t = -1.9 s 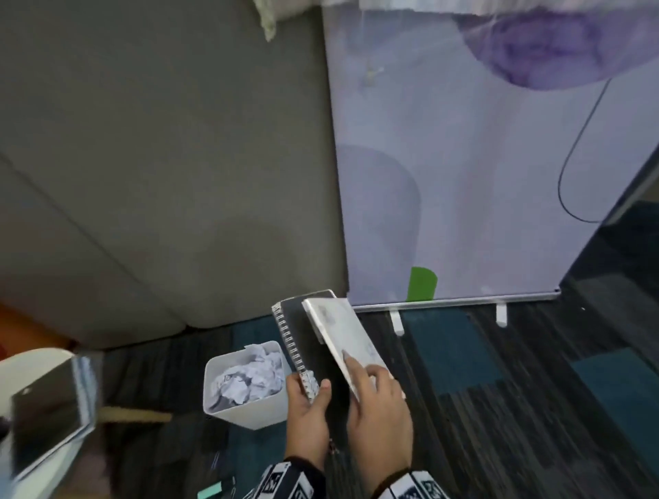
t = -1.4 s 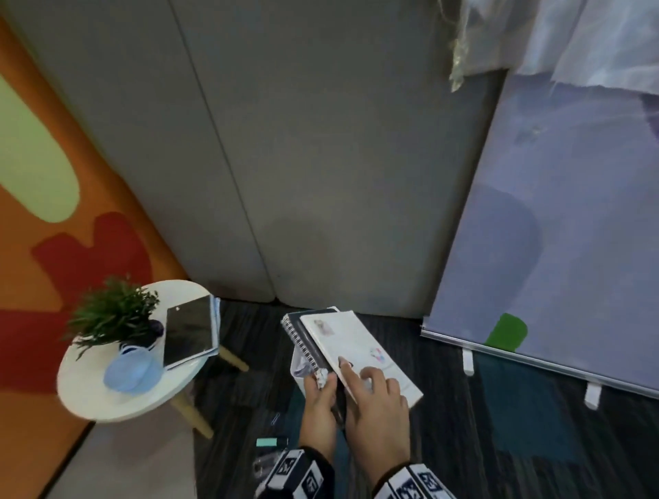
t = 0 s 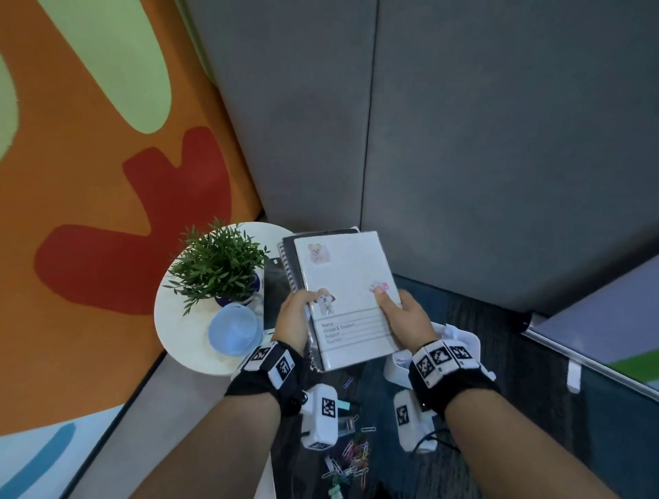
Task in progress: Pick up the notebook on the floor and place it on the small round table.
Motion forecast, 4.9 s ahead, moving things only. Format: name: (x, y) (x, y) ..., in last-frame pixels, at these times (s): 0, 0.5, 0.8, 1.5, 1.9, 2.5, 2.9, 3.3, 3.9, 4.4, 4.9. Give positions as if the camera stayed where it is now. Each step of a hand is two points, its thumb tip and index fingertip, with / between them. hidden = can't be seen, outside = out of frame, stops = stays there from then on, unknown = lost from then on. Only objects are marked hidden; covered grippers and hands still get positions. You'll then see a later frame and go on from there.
white and black notebooks bundle: (342, 296) (319, 283) (310, 282) (297, 287) (297, 286) (290, 289) stops
left hand: (326, 295)/(331, 298) (296, 276)/(288, 276) (293, 291)/(282, 270) (299, 309)/(293, 287) (298, 310)/(292, 286) (362, 349)/(362, 332) (403, 430)/(399, 412) outside/(451, 487) outside outside outside/(428, 494)
right hand: (378, 286)/(378, 297) (339, 278)/(345, 284) (325, 275)/(330, 280) (313, 291)/(325, 294) (312, 289)/(330, 294) (371, 346)/(377, 348) (434, 430)/(437, 427) outside/(476, 496) outside outside outside

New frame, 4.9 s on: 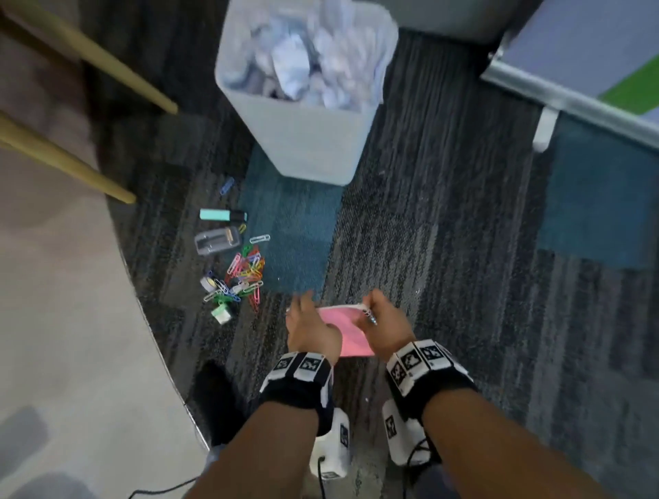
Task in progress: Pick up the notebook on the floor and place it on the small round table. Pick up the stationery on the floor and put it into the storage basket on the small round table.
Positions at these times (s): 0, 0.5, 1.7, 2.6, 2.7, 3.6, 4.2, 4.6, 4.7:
pink spiral notebook: (345, 329) outside outside outside outside outside stops
left hand: (322, 325)/(311, 289) outside outside outside outside outside (149, 181)/(152, 168) (201, 238)/(203, 223) (209, 242)/(210, 225)
right hand: (354, 315)/(365, 312) outside outside outside outside outside (184, 168)/(182, 168) (223, 213)/(221, 205) (228, 214)/(225, 208)

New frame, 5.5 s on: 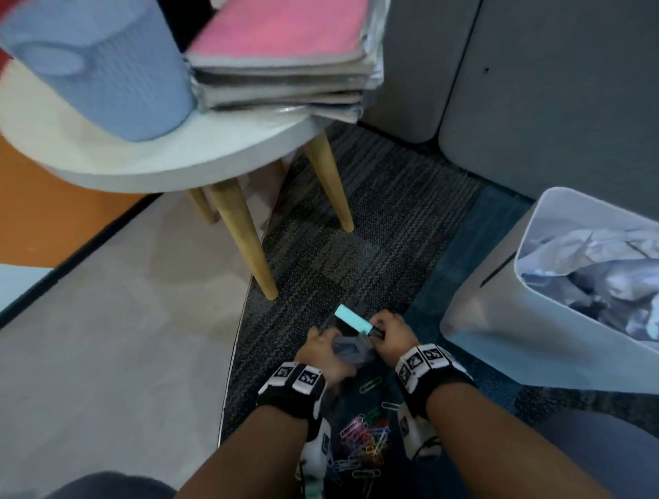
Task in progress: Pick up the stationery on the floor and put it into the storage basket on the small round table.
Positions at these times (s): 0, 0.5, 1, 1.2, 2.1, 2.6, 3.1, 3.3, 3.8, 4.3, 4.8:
teal highlighter with black cap: (358, 322) (316, 233) (202, 88) outside outside (159, 12) (157, 5) stops
grey translucent tape dispenser: (352, 350) (291, 257) (111, 127) outside (71, 17) (88, 3) outside stops
left hand: (355, 372)/(342, 346) (313, 288)/(294, 244) (185, 190)/(113, 91) outside (70, 38)/outside outside (283, 200)/(294, 188) (333, 262)/(337, 257) (334, 353)/(338, 347) (335, 442)/(315, 415) (307, 416)/(310, 415)
right hand: (374, 337)/(372, 326) (305, 241)/(304, 231) (183, 115)/(172, 82) outside outside outside (294, 183)/(285, 165) (341, 253)/(332, 240) (355, 335)/(354, 328) (356, 435)/(345, 432) (316, 490)/(304, 469)

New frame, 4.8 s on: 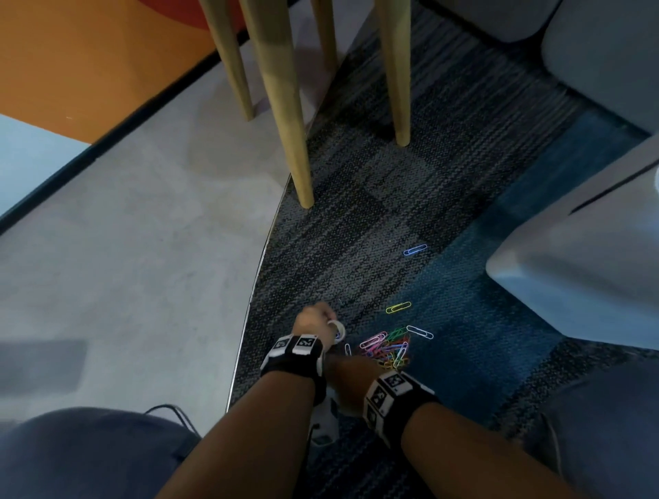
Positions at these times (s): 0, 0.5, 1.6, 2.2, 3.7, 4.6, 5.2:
small white tape roll: (335, 331) (329, 325) (330, 146) outside hidden outside outside
small green and white box: hidden hidden (379, 145) outside hidden outside outside
left hand: (330, 322)/(334, 322) (325, 315)/(327, 313) (328, 131)/(322, 122) unknown
right hand: (331, 385)/(321, 367) (332, 375)/(327, 368) (362, 166)/(363, 120) unknown

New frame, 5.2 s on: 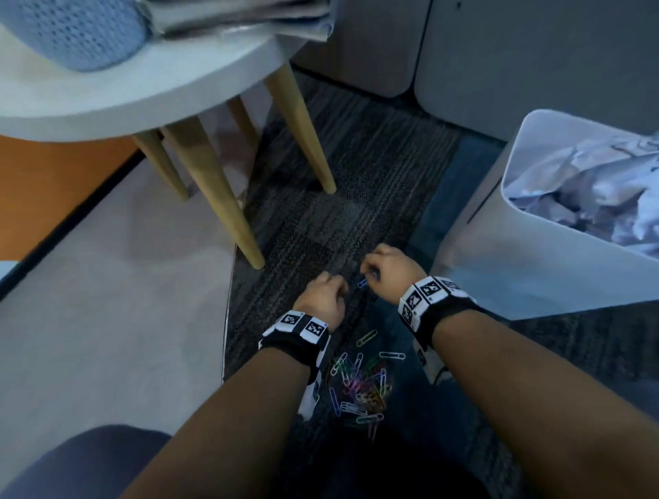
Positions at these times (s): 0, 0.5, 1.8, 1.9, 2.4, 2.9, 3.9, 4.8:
large bunch of colorful paper clips: (366, 383) (366, 383) (353, 352) (352, 340) (356, 287) (320, 182) outside outside
left hand: (340, 295)/(345, 290) (351, 353)/(349, 342) (342, 354)/(340, 352) (340, 342)/(338, 341) (342, 292)/(340, 291) (292, 201)/(286, 199) outside outside
right hand: (368, 272)/(365, 271) (379, 299)/(353, 273) (368, 348)/(361, 343) (368, 336)/(361, 330) (369, 291)/(364, 283) (343, 204)/(335, 200) outside outside

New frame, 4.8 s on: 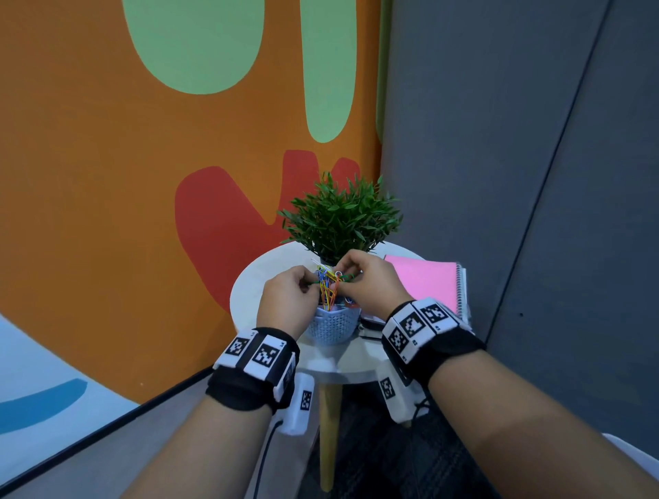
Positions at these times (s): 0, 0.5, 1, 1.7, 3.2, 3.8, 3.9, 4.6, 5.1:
large bunch of colorful paper clips: (328, 285) (329, 298) (331, 299) (328, 305) stops
left hand: (311, 284)/(318, 282) (313, 278)/(321, 266) (328, 282)/(327, 285) (418, 445)/(416, 439) outside outside outside outside outside
right hand: (336, 287)/(335, 276) (330, 296)/(335, 281) (338, 298)/(335, 293) (424, 447)/(416, 440) outside outside outside outside outside

